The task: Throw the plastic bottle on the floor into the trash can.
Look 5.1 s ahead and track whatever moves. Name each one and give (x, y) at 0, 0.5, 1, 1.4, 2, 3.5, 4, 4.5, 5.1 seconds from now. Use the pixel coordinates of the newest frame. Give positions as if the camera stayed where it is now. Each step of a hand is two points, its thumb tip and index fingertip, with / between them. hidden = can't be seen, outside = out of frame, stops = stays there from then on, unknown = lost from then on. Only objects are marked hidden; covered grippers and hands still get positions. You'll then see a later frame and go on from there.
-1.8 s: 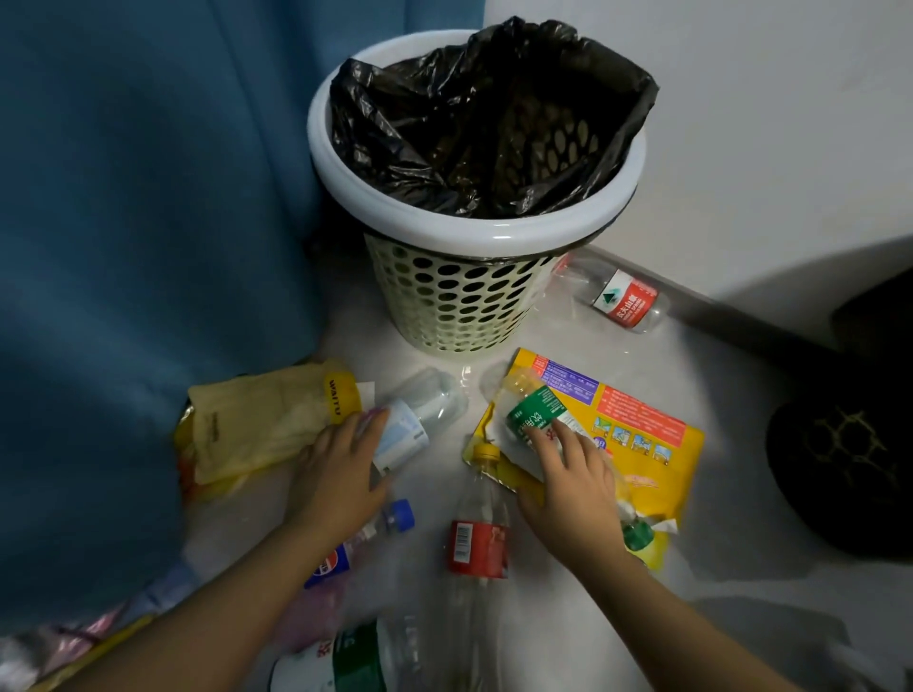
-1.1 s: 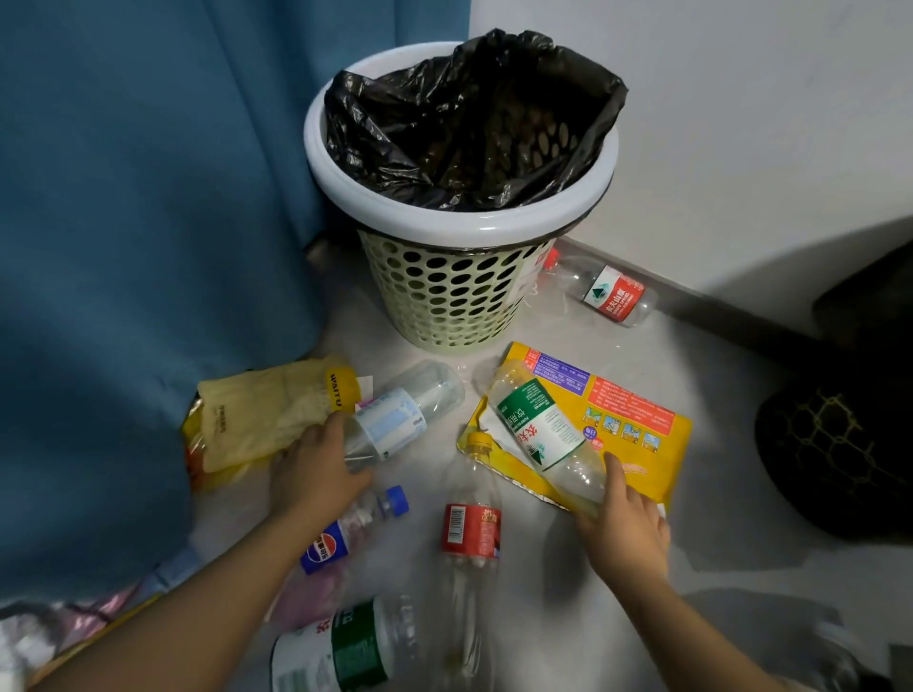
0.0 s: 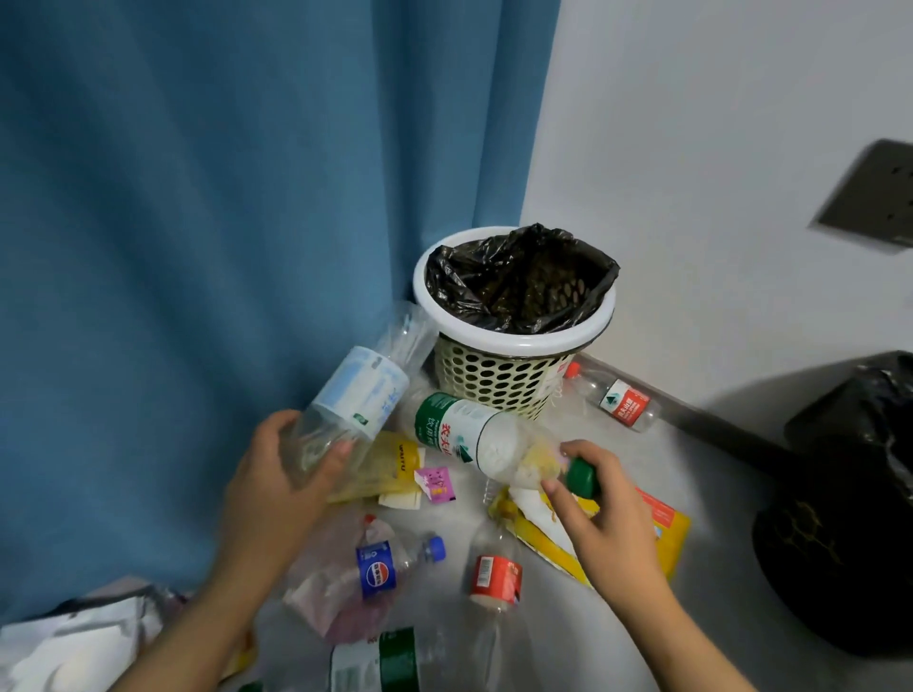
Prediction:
clear bottle with pale blue label: (361, 392) (428, 227) (469, 268) (489, 313) hidden hidden hidden hidden hidden
water bottle with green label and cap: (485, 439) (548, 267) (557, 264) (527, 307) hidden hidden hidden hidden hidden
Pepsi bottle with blue cap: (378, 566) (378, 566) (378, 566) (378, 566) (378, 566) (378, 566) (414, 552) (418, 523) (442, 440)
bottle with yellow cap and red label: (495, 595) (495, 595) (495, 595) (495, 595) (495, 595) (495, 595) (486, 605) (499, 586) (526, 485)
left hand: (365, 438)/(307, 412) (404, 266)/(361, 247) (453, 223)/(436, 222) (487, 298)/(489, 277) (485, 323)/(502, 328) (414, 555)/(420, 520) (410, 566)/(422, 517) (428, 549)/(431, 488) (462, 455)/(446, 386)
right hand: (537, 481)/(553, 456) (600, 322)/(626, 292) (586, 248)/(596, 207) (535, 303)/(528, 276) (528, 331)/(519, 342) (506, 563)/(511, 534) (471, 563)/(517, 522) (481, 563)/(506, 510) (513, 490)/(535, 410)

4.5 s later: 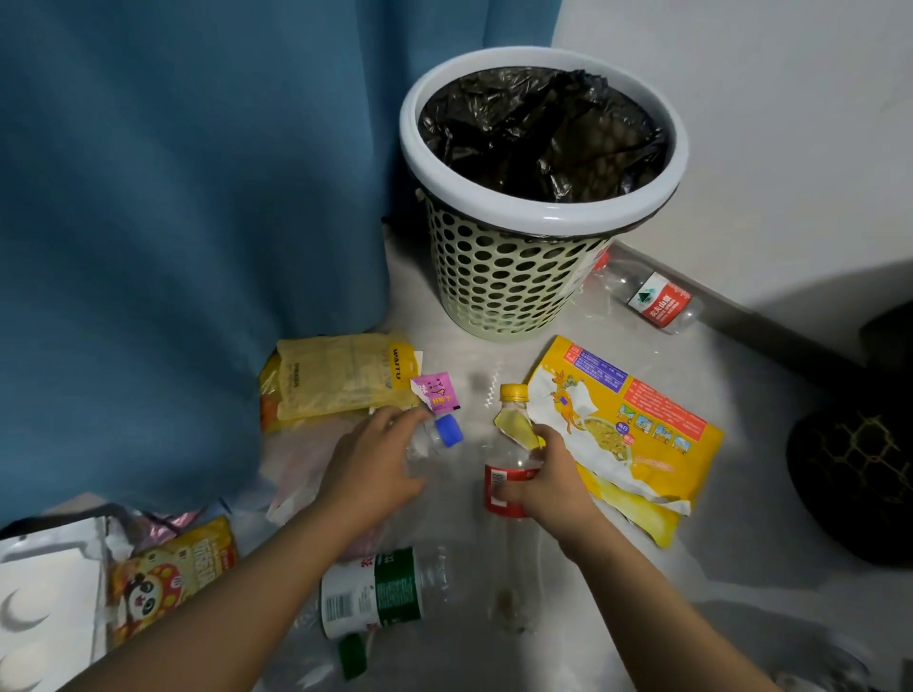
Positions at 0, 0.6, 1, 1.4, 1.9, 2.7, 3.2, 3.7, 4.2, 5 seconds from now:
Pepsi bottle with blue cap: (417, 444) (447, 351) (466, 188) outside (517, 77) (510, 175) hidden hidden hidden hidden
bottle with yellow cap and red label: (512, 514) (566, 413) (705, 253) outside (651, 40) (534, 189) (523, 202) stops
left hand: (429, 470)/(431, 402) (476, 371)/(453, 275) (553, 200)/(481, 62) outside (533, 70)/(512, 9) (493, 190)/(502, 171) (511, 181)/(513, 168) (495, 198)/(504, 187) (482, 410)/(490, 391) (508, 419)/(470, 393)
right hand: (491, 485)/(519, 425) (545, 419)/(581, 309) (666, 278)/(772, 97) outside (599, 70)/outside (554, 180)/(562, 163) (555, 162)/(559, 154) (562, 190)/(564, 174) (551, 434)/(555, 407) (531, 488)/(543, 445)

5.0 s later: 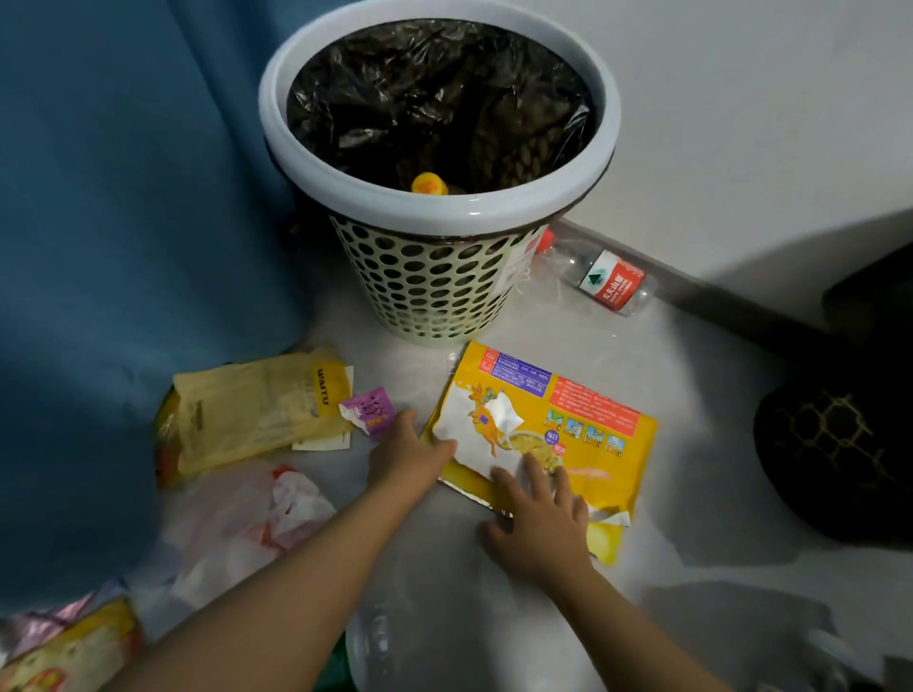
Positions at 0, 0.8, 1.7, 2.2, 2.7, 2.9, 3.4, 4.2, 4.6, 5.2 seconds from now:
large yellow printed packaging bag: (545, 435) (514, 462) (654, 409) (856, 253) outside outside outside outside outside (845, 357)
left hand: (453, 437)/(411, 409) (424, 473)/(421, 445) (516, 386)/(549, 351) (651, 202)/(669, 131) outside outside outside outside outside/(903, 359) (780, 306)/(756, 317)
right hand: (484, 513)/(495, 460) (578, 490)/(635, 478) (778, 501)/(786, 479) outside unknown

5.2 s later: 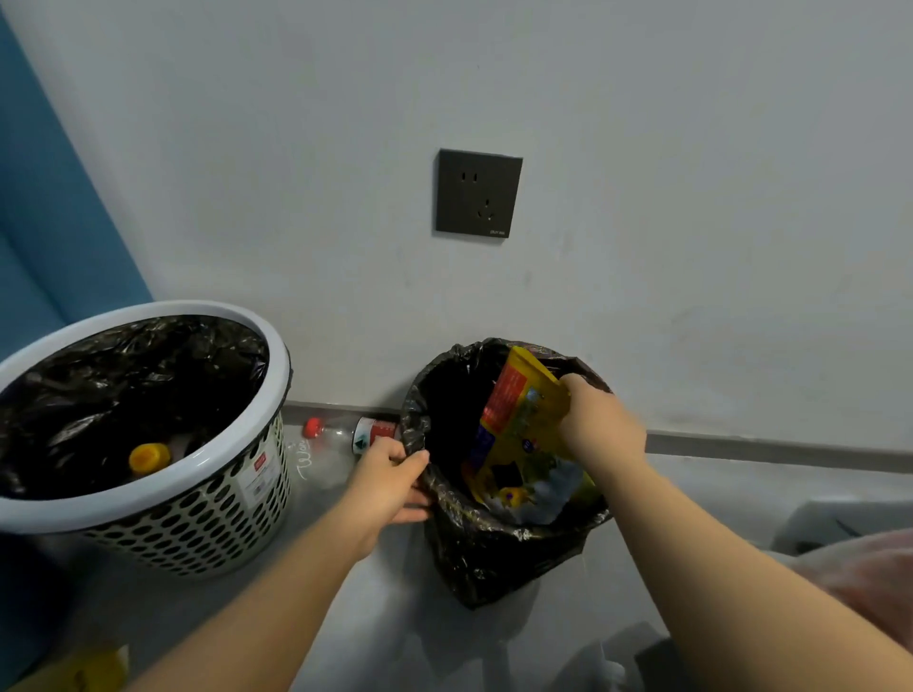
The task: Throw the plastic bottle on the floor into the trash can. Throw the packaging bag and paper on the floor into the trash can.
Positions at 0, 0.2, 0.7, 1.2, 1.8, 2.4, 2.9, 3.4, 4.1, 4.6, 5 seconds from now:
large yellow printed packaging bag: (525, 439) (514, 458) (546, 440) stops
small water bottle with red cap: (358, 435) (358, 435) (358, 435) (350, 436) (352, 448) (346, 523) (295, 556) (189, 464) (164, 420) (196, 436) (196, 436)
left hand: (422, 450)/(413, 462) (395, 450)/(399, 456) (281, 518)/(285, 512) (296, 577)/(283, 551) (289, 591)/(281, 559) (307, 584)/(286, 549) (260, 535)/(261, 513) (144, 474)/(104, 437) (161, 441)/(140, 395) (180, 474)/(194, 464) (323, 641)/(334, 607)
right hand: (582, 414)/(562, 385) (535, 395)/(539, 352) (336, 484)/(334, 461) (354, 457)/(367, 428) (351, 466)/(362, 433) (320, 567)/(362, 532) (297, 631)/(300, 553) (209, 531)/(205, 433) (239, 470)/(243, 420) (262, 532)/(264, 488) (347, 661)/(344, 610)

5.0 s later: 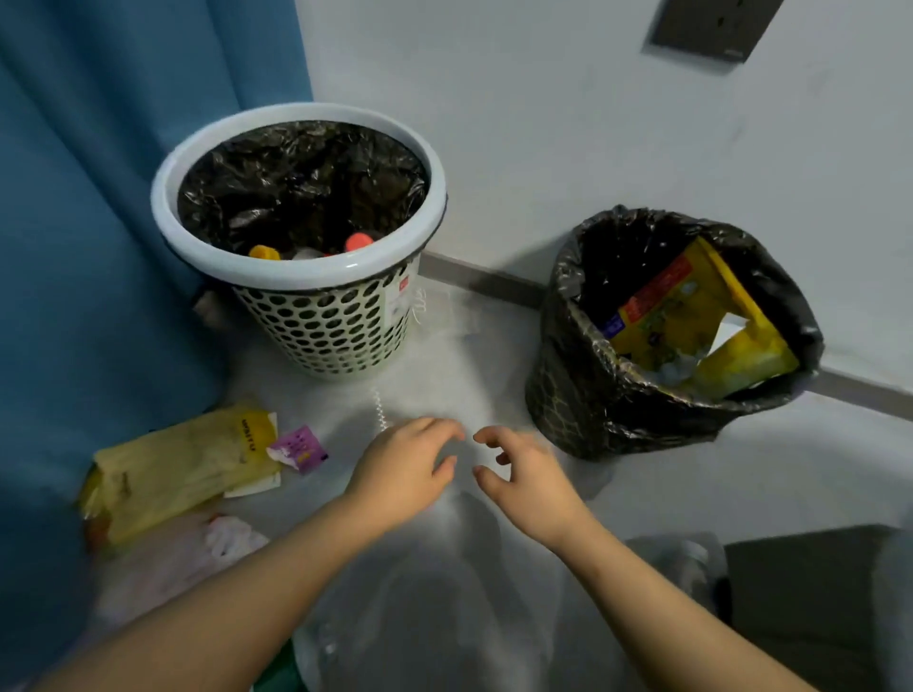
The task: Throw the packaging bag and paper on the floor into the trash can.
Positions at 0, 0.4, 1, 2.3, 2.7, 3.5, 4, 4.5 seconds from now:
bottle with white cap and orange-white label: (692, 571) (692, 571) (706, 581) (428, 537) (351, 438) (247, 189) (314, 213) (334, 232)
left hand: (456, 445)/(463, 424) (544, 535)/(549, 516) (552, 559)/(555, 545) (425, 508)/(403, 496) (355, 428)/(298, 367) (275, 203)/(181, 110) (320, 206)/(274, 154) (312, 252)/(276, 196)
right hand: (474, 467)/(472, 429) (568, 529)/(572, 501) (649, 591)/(686, 553) (432, 612)/(450, 539) (387, 513)/(392, 445) (370, 298)/(381, 240) (381, 326)/(388, 275) (408, 369)/(419, 320)

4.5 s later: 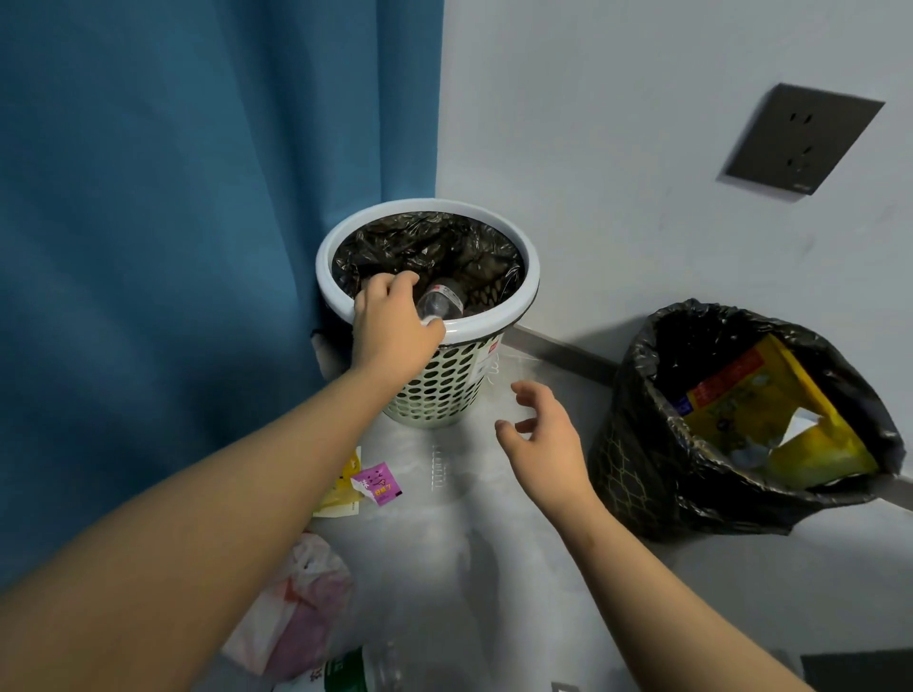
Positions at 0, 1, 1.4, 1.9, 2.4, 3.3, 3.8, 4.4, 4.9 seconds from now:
crumpled white tissue: hidden outside outside (427, 605) (386, 588) (445, 554) (486, 567) (514, 532) (641, 409)
clear plastic packaging bag: (250, 572) (250, 572) (250, 572) (250, 572) (221, 585) (391, 545) (421, 545) (476, 552) (584, 418)
left hand: (435, 314)/(412, 269) (483, 671)/(492, 635) (470, 652)/(482, 621) (382, 586)/(393, 558) (300, 576)/(290, 523) (383, 546)/(386, 551) (424, 494)/(436, 501) (485, 492)/(457, 472) (599, 347)/(571, 338)
right hand: (500, 417)/(511, 377) outside/(549, 671) outside/(512, 681) (425, 609)/(423, 584) (394, 586)/(390, 566) (452, 540)/(444, 551) (483, 535)/(470, 522) (496, 518)/(488, 509) (598, 380)/(615, 355)

